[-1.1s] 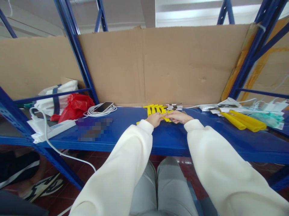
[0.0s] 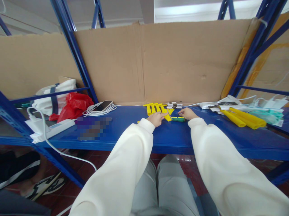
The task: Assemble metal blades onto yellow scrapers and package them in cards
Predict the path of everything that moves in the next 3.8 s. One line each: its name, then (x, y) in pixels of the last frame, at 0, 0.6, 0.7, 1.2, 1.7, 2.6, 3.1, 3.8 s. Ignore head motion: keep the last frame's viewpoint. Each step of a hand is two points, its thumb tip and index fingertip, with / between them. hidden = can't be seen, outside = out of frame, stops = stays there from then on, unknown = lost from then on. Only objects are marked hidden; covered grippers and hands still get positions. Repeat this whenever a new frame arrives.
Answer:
left hand: (163, 117)/(167, 114) (167, 117)/(172, 115) (169, 117)/(175, 116) (166, 117)/(171, 115) (167, 118)/(172, 115) (167, 116)/(172, 113) (165, 115)/(167, 109) (161, 114)/(163, 108)
right hand: (180, 115)/(177, 114) (179, 115)/(177, 116) (179, 115)/(177, 117) (175, 111)/(176, 112) (170, 110)/(171, 112) (170, 107)/(172, 104) (166, 114)/(167, 112) (171, 107)/(171, 109)

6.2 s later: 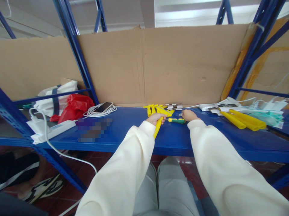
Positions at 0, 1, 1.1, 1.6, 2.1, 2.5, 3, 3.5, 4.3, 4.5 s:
green and yellow screwdriver: (175, 121) (175, 121) (175, 121) (175, 121) (175, 121) (174, 120) (175, 108) (178, 104) stops
right hand: (184, 115)/(182, 116) (168, 113)/(170, 114) (168, 113)/(170, 114) (167, 113)/(169, 111) (167, 112)/(168, 111) (177, 125)/(180, 121) (173, 99)/(177, 103) (180, 94)/(180, 97) (182, 94)/(183, 98) (181, 94)/(183, 99)

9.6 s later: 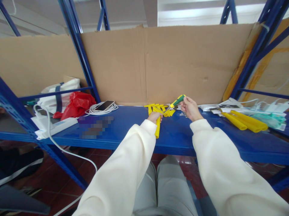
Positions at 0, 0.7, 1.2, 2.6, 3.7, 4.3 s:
green and yellow screwdriver: (176, 103) (176, 105) (175, 104) (177, 106) (182, 104) (172, 111)
right hand: (181, 94)/(182, 99) (180, 94)/(183, 100) (179, 96)/(182, 99) (178, 96)/(184, 102) (187, 92)/(191, 100) (173, 104)/(177, 108)

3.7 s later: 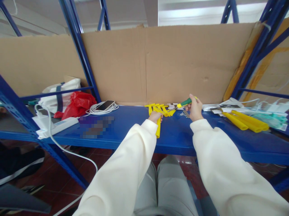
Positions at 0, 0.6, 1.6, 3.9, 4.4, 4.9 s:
green and yellow screwdriver: (183, 104) (173, 111) (170, 120) stops
left hand: (163, 115)/(163, 113) (163, 113)/(163, 112) (166, 115)/(167, 109) (165, 119)/(169, 112) stops
right hand: (187, 92)/(191, 100) (173, 104)/(177, 108) (186, 115)/(181, 114) unknown

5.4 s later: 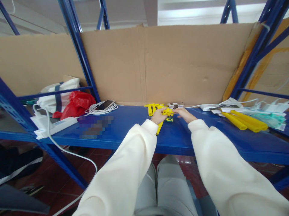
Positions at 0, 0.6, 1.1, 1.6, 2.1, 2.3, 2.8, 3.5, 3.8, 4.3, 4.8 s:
left hand: (166, 116)/(167, 108) (168, 119)/(171, 108) (166, 118)/(170, 109) (167, 117)/(171, 107) (169, 114)/(168, 104) (167, 112)/(164, 104) (166, 111)/(163, 104) (168, 114)/(167, 106) stops
right hand: (170, 110)/(170, 112) (171, 109)/(172, 111) (170, 108)/(172, 110) (168, 105)/(173, 108) (173, 105)/(172, 106) (182, 111)/(179, 110) (184, 115)/(181, 115) (183, 116)/(180, 116) (185, 116)/(182, 116) (188, 116)/(184, 116) (187, 117)/(184, 118)

